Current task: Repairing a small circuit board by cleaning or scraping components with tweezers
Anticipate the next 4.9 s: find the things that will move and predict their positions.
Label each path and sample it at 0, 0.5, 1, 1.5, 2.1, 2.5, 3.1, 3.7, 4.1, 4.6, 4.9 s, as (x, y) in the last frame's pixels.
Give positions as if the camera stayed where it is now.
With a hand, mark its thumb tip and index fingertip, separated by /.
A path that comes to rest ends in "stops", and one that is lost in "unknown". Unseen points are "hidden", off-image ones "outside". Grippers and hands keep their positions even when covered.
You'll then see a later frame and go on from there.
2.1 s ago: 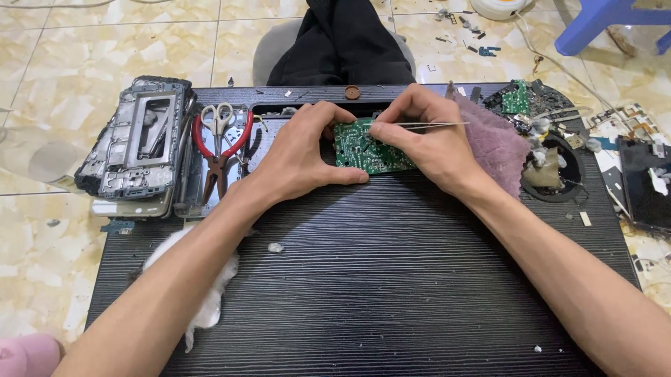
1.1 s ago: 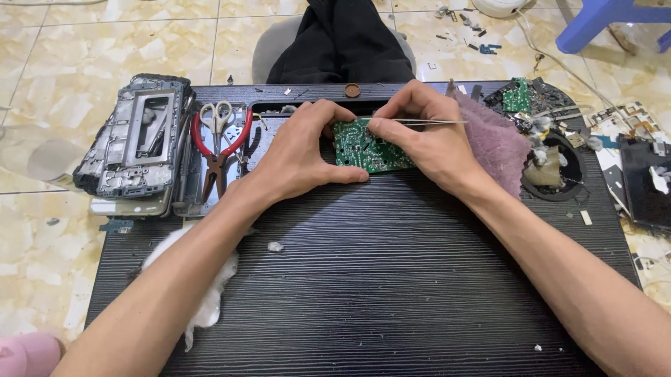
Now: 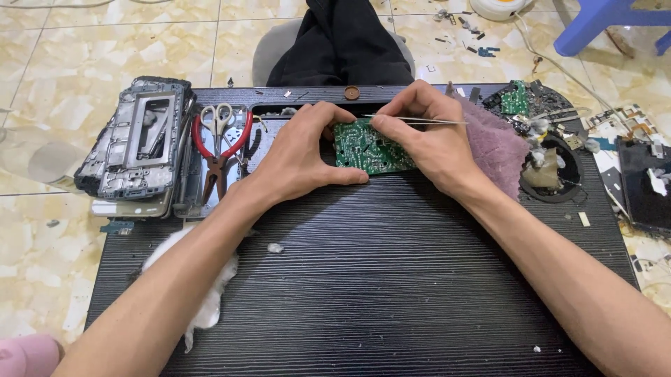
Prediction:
green circuit board: (377, 146) (377, 146) (377, 146) (377, 146) (378, 146) (386, 155) (390, 160) stops
metal tweezers: (416, 120) (416, 122) (414, 121) (416, 123) (418, 122) (425, 118) (425, 120) (427, 116) stops
left hand: (365, 181)/(352, 121) (365, 181)/(352, 121) (365, 181)/(352, 121) (366, 180)/(352, 121) (365, 181)/(352, 121) (366, 190)/(356, 129) (365, 193)/(355, 136) stops
right hand: (373, 118)/(381, 109) (371, 121)/(380, 112) (370, 120)/(378, 111) (370, 121)/(380, 113) (373, 122)/(382, 114) (383, 123)/(400, 109) (384, 126)/(394, 115) (382, 122)/(393, 114) (382, 124)/(391, 115) (383, 122)/(394, 114) (387, 114)/(396, 108)

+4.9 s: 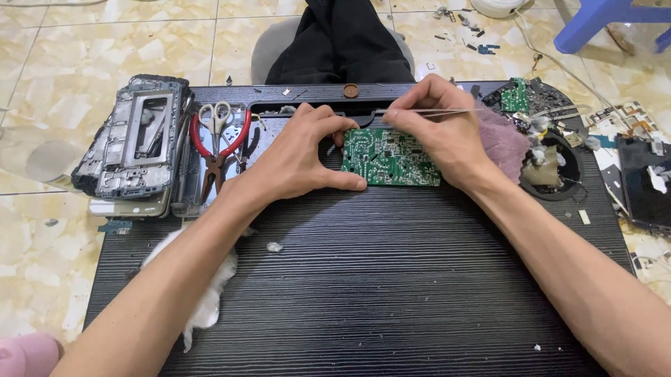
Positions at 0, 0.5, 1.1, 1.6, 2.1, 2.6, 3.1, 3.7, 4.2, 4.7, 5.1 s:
green circuit board: (390, 157) (390, 158) (389, 158) (388, 158) (381, 182) (354, 176) stops
metal tweezers: (428, 111) (417, 121) (415, 124) (418, 125) (429, 120) (439, 109) (437, 111) (428, 116) (423, 117) (432, 113) (434, 114)
left hand: (364, 190)/(354, 134) (365, 190)/(355, 134) (363, 191)/(355, 133) (365, 191)/(355, 133) (341, 167)/(350, 121) (365, 172)/(353, 131) (375, 180)/(354, 135) stops
right hand: (386, 112)/(396, 106) (376, 130)/(384, 117) (373, 130)/(381, 118) (374, 132)/(383, 119) (386, 126)/(395, 118) (393, 116)/(403, 110) (395, 120)/(405, 115) (383, 127)/(394, 120) (383, 126)/(391, 119) (388, 120)/(396, 117) (388, 125)/(397, 122)

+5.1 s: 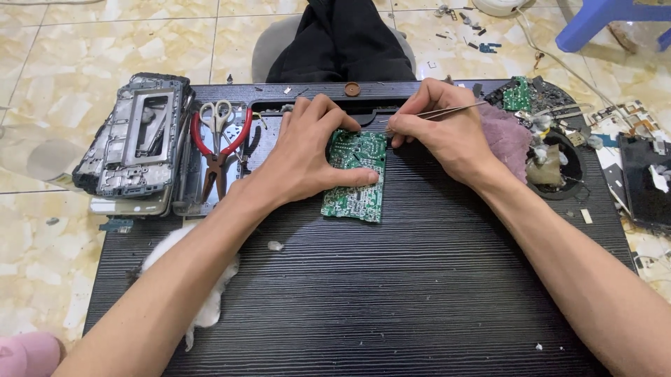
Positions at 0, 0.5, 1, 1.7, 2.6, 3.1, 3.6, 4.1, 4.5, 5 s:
metal tweezers: (435, 112) (432, 113) (427, 118) (432, 116) (435, 112) (426, 118) (431, 111) (423, 118) (418, 118) (417, 120)
left hand: (377, 181)/(356, 133) (377, 180)/(356, 134) (377, 179)/(356, 133) (378, 179)/(356, 134) (379, 181)/(355, 134) (379, 181)/(356, 135) (378, 162)/(346, 124) (373, 180)/(344, 130) (378, 185)/(348, 131) (378, 186)/(348, 132)

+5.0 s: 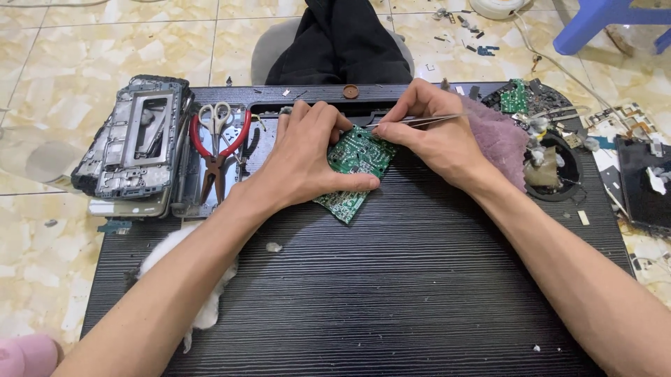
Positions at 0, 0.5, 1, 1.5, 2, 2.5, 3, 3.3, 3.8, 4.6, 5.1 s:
metal tweezers: (415, 121) (414, 123) (414, 122) (414, 122) (416, 120) (415, 121) (412, 123) (415, 121) (418, 123) (419, 122) (416, 106)

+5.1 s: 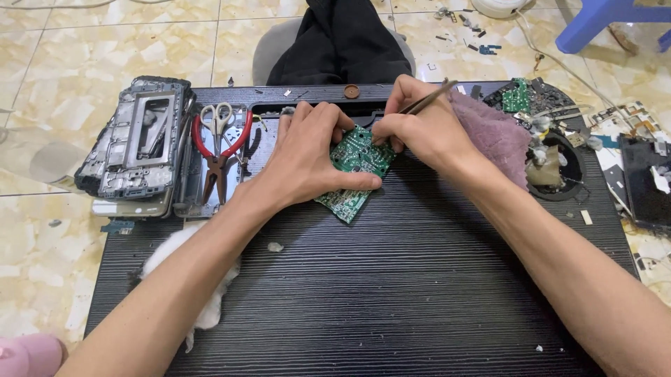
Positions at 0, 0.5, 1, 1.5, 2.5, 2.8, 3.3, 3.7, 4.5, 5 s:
green circuit board: (353, 172) (353, 172) (353, 171) (346, 164) (346, 148) stops
metal tweezers: (417, 106) (427, 114) (422, 116) (424, 110) (419, 112) (418, 113) stops
left hand: (377, 187)/(350, 133) (378, 187)/(349, 133) (378, 188)/(349, 134) (366, 185)/(352, 126) (371, 185)/(362, 117) (371, 184)/(356, 125) stops
right hand: (373, 132)/(383, 125) (376, 129)/(389, 120) (374, 130)/(386, 119) (381, 116)/(392, 110) (386, 130)/(395, 115) (382, 134)/(393, 119) (380, 131)/(394, 121) (377, 138)/(390, 127) (378, 139)/(392, 128) (379, 135)/(396, 124)

